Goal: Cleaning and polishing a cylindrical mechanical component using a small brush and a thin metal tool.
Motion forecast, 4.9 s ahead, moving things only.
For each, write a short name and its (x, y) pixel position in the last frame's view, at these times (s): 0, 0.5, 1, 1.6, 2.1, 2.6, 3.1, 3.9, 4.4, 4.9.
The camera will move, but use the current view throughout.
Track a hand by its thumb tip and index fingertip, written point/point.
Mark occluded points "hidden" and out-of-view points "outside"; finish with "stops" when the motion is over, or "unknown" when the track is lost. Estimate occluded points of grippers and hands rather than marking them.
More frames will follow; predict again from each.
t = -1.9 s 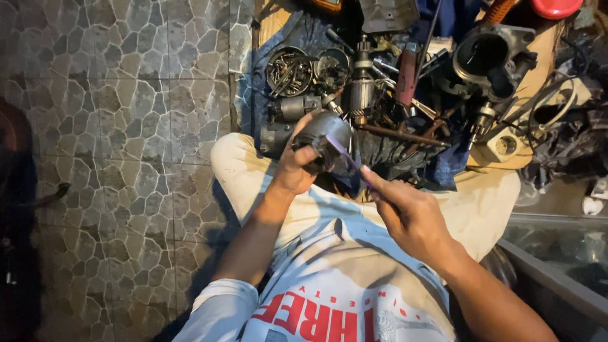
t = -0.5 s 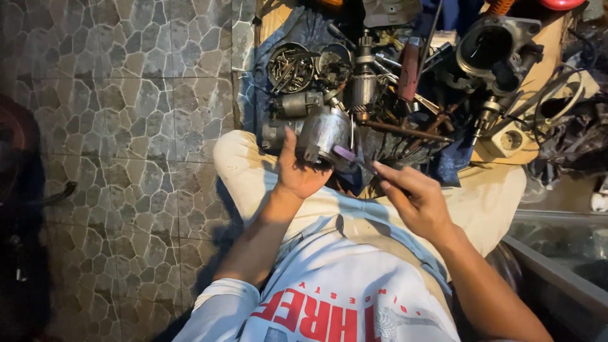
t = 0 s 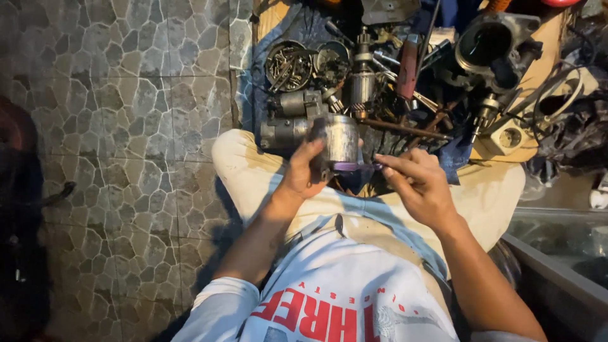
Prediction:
purple toothbrush: (363, 167) (374, 148) (352, 179) (363, 176) (376, 164) (375, 168) (361, 187) (411, 78) (402, 76) (416, 112)
shiny steel cylindrical motor housing: (334, 144) (341, 160) (335, 158) (334, 161) (338, 163) (340, 167) (338, 167) (335, 165) (331, 116) (384, 38)
left hand: (323, 144)/(342, 124) (328, 141)/(345, 142) (315, 139)/(343, 141) (311, 140)/(351, 139) (314, 140)/(356, 144) (317, 145)/(354, 146) (317, 145)/(353, 144) (320, 151)/(336, 159) (357, 134)/(322, 95) (392, 61)/(375, 26)
right hand: (387, 171)/(381, 160) (393, 157)/(387, 147) (373, 182)/(368, 171) (380, 182)/(374, 171) (396, 173)/(392, 161) (394, 176)/(393, 169) (382, 191)/(377, 181) (423, 128)/(424, 88) (408, 121)/(408, 89) (418, 151)/(420, 126)

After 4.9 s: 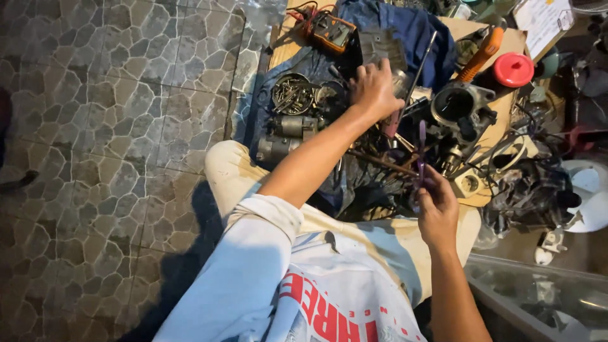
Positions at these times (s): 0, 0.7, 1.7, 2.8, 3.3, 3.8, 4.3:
purple toothbrush: (422, 155) (404, 155) (382, 135) (375, 138) (367, 128) (312, 158) (303, 175)
dark gray cylindrical motor housing with end cap: (275, 150) (275, 150) (275, 150) (275, 150) (275, 150) (276, 167) (280, 167)
left hand: (399, 102)/(384, 70) (384, 153)/(376, 119) (289, 141)/(280, 130) (303, 146)/(279, 128) (288, 158)/(261, 140) (298, 184)/(274, 141) (297, 180)/(282, 143)
right hand: (422, 193)/(426, 169) (406, 187)/(411, 170) (387, 163)/(391, 145) (387, 169)/(389, 151) (369, 163)/(374, 141) (339, 175)/(333, 157) (322, 179)/(316, 147)

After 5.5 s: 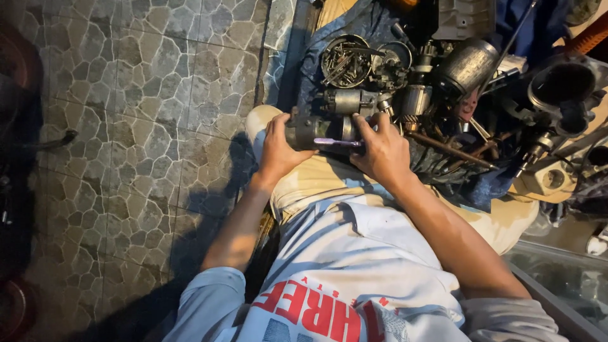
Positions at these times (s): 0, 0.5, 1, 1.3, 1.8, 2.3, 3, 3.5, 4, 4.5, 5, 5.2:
purple toothbrush: (342, 143) (337, 144) (386, 131) (416, 138) (415, 149) (401, 152) (409, 143) (408, 150) (404, 158) (411, 148) stops
dark gray cylindrical motor housing with end cap: (307, 132) (276, 119) (312, 115) (383, 131) (382, 129) (374, 137) (374, 151) (374, 150) (374, 149) (372, 153) stops
left hand: (314, 151)/(290, 117) (300, 134)/(256, 109) (331, 132)/(294, 95) (384, 147)/(382, 100) (401, 160)/(384, 107) (381, 154)/(371, 112) (376, 168)/(381, 123) (373, 170)/(378, 125) (374, 171)/(375, 123) (372, 177)/(380, 127) (371, 171)/(380, 131) (369, 171)/(378, 132)
right hand: (358, 156)/(357, 117) (353, 154)/(352, 117) (375, 143)/(389, 117) (377, 156)/(398, 111) (390, 157)/(395, 144) (415, 167)/(408, 156) (424, 153)/(423, 144) (422, 160)/(424, 153) (423, 163)/(427, 154) (427, 159)/(428, 148) stops

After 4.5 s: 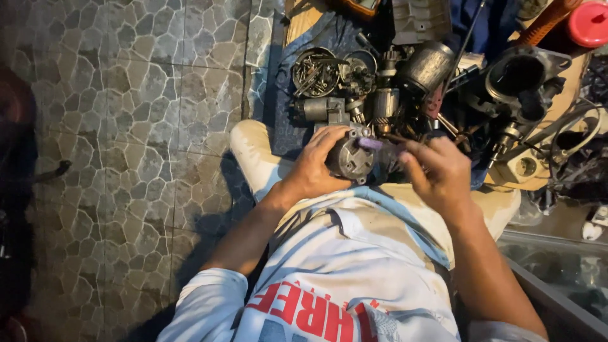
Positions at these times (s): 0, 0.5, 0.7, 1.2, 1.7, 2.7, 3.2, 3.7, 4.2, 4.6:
purple toothbrush: (388, 148) (386, 150) (387, 149) (384, 152) (384, 152) (390, 139) (383, 145) (387, 139) (391, 139) (366, 166)
left hand: (354, 180)/(354, 131) (352, 174)/(354, 135) (351, 174)/(353, 135) (351, 179)/(358, 138) (349, 178)/(346, 130) (357, 179)/(345, 129) (358, 181)/(347, 133) (359, 169)/(352, 134) (333, 137)/(358, 142) (333, 132)/(355, 146)
right hand: (404, 158)/(404, 147) (402, 161)/(405, 152) (404, 158)/(403, 150) (400, 159)/(404, 151) (399, 162)/(403, 153) (405, 150)/(407, 144) (400, 156)/(400, 149) (402, 152)/(403, 143) (405, 151)/(404, 144) (385, 170)/(393, 167)

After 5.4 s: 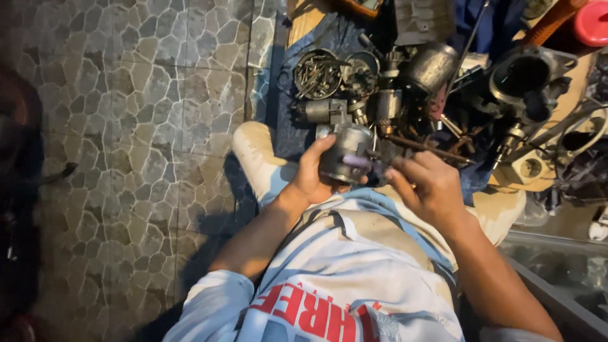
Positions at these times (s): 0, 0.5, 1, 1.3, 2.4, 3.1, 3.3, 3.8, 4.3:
purple toothbrush: (372, 165) (388, 147) (374, 157) (372, 156) (372, 155) (386, 151) (388, 148) (390, 148) (430, 125)
dark gray cylindrical motor housing with end cap: (346, 154) (345, 165) (343, 161) (345, 159) (339, 157) (331, 157) stops
left hand: (330, 132)/(357, 147) (340, 159)/(359, 151) (340, 166)/(351, 148) (338, 158)/(345, 140) (316, 124)/(356, 136) (317, 124)/(345, 136) (322, 126)/(346, 137) (322, 130)/(338, 136) (316, 127)/(345, 133)
right hand: (389, 170)/(392, 166) (404, 160)/(402, 144) (387, 161)/(386, 151) (390, 159)/(387, 147) (383, 159)/(382, 148) (404, 154)/(407, 142) (408, 151)/(410, 138) (407, 152)/(410, 142) (448, 134)/(455, 124)

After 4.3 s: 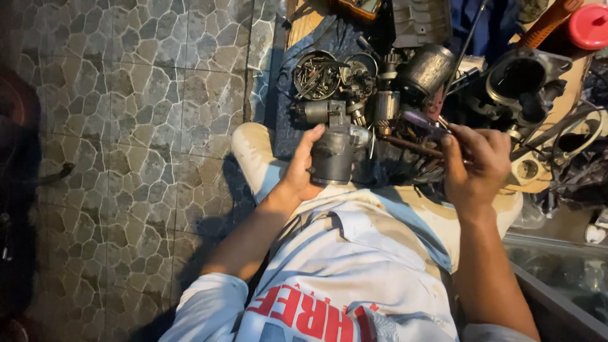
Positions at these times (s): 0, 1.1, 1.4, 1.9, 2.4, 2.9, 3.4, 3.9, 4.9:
purple toothbrush: (430, 127) (372, 169) (380, 161) (363, 184) (371, 178) (377, 168) (385, 163) (376, 174) (373, 178)
dark gray cylindrical motor housing with end cap: (333, 157) (338, 156) (338, 161) (341, 162) (340, 165) (338, 164) (338, 169) stops
left hand: (317, 129)/(345, 135) (321, 120)/(352, 136) (319, 125)/(352, 141) (320, 128)/(358, 141) (318, 131)/(362, 146) (320, 141)/(350, 141) (316, 137)/(353, 140) stops
right hand: (448, 137)/(455, 127) (381, 174)/(380, 166) (390, 168)/(389, 159) (378, 184)/(378, 175) (385, 182)/(385, 171) (389, 172)/(391, 163) (394, 168)/(394, 159) (388, 174)/(388, 168) (387, 185)/(384, 174)

